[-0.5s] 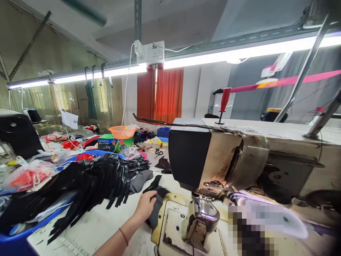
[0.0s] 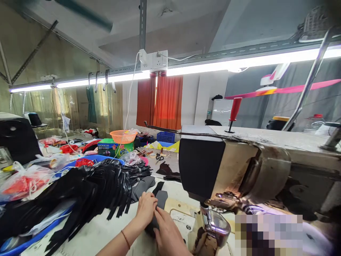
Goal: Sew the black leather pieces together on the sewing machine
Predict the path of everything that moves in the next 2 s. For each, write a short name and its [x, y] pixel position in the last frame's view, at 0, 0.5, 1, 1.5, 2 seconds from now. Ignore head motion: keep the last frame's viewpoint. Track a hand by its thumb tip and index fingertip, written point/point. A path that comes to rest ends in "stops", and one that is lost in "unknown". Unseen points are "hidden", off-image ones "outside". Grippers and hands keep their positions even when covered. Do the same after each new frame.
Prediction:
curved dark leather piece: [157, 189] [152, 181] [145, 179] [147, 179] [148, 180]
left hand: [155, 202]/[158, 204] [151, 182]/[150, 180] [142, 181]/[140, 179] [148, 180]/[143, 177] [147, 183]/[144, 179]
right hand: [160, 231]/[154, 210] [153, 224]/[153, 212] [153, 223]/[153, 212] [152, 224]/[153, 211] [150, 224]/[151, 208]

